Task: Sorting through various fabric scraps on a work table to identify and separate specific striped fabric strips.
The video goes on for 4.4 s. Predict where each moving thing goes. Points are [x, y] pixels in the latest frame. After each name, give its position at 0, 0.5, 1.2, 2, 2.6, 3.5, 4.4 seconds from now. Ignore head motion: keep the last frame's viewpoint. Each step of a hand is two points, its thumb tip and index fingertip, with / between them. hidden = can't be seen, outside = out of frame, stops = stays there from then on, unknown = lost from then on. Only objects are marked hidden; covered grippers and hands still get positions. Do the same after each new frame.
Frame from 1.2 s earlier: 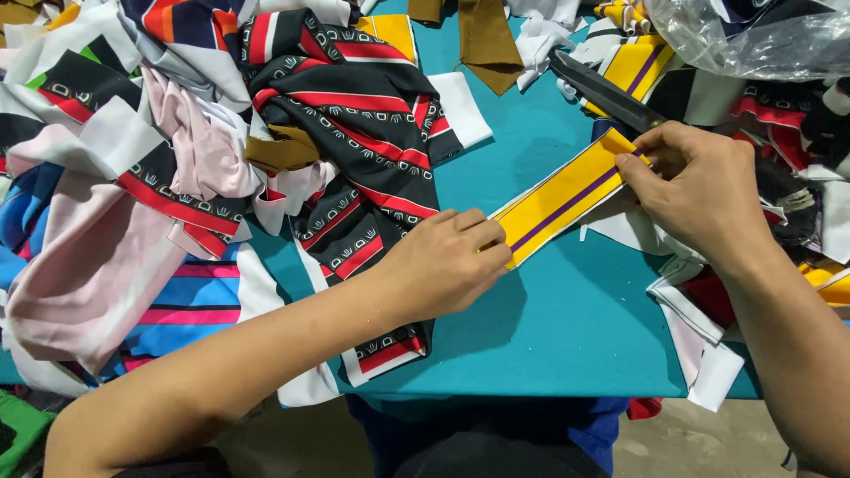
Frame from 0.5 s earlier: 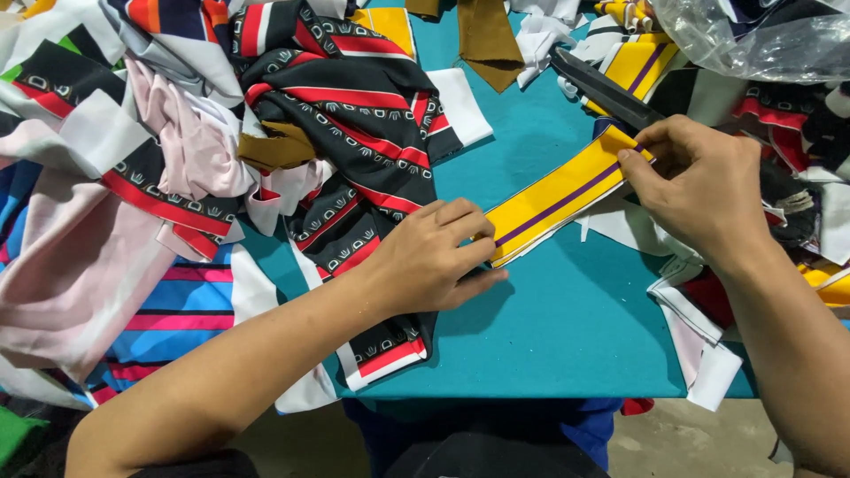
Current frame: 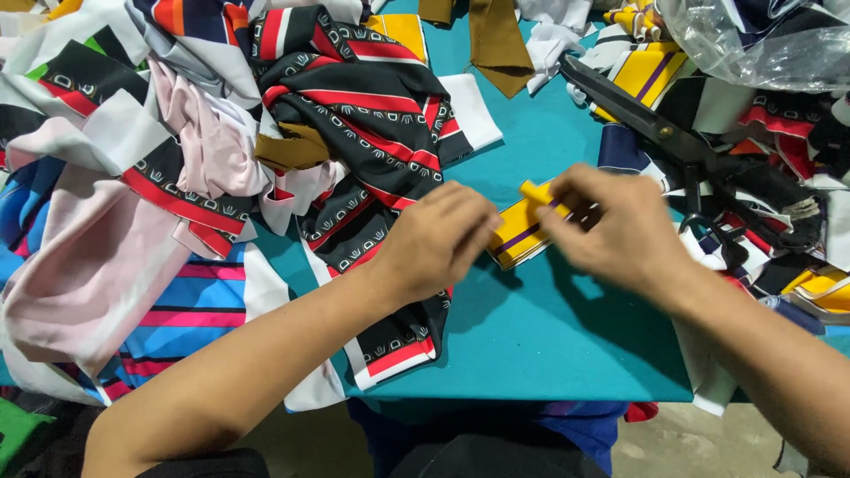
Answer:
left hand: [498, 227]/[493, 223] [497, 222]/[504, 213] [513, 264]/[509, 258] [499, 266]/[515, 267] [505, 267]/[514, 251] [507, 241]/[514, 224] [523, 243]/[519, 198]
right hand: [533, 216]/[542, 205] [518, 229]/[520, 223] [552, 199]/[558, 195] [524, 237]/[526, 227] [520, 245]/[525, 234] [529, 239]/[529, 218] [533, 223]/[540, 230]

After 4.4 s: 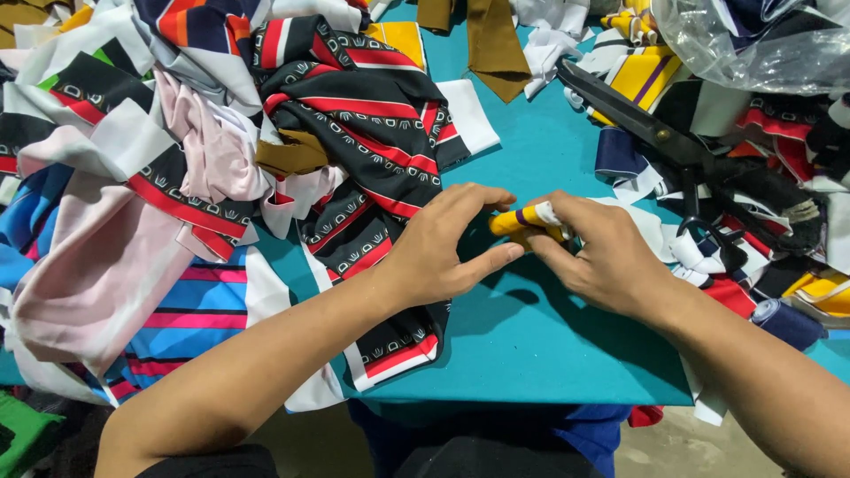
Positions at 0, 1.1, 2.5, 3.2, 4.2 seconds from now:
yellow fabric strip with purple stripe: [523, 220] [507, 239] [518, 227] [513, 207] [518, 223]
left hand: [517, 247]/[514, 201] [498, 246]/[502, 232] [512, 248]/[532, 193] [501, 225]/[503, 205] [503, 230]/[500, 213]
right hand: [528, 226]/[535, 233] [529, 251]/[521, 198] [530, 229]/[520, 217] [523, 232]/[514, 207] [539, 220]/[515, 212]

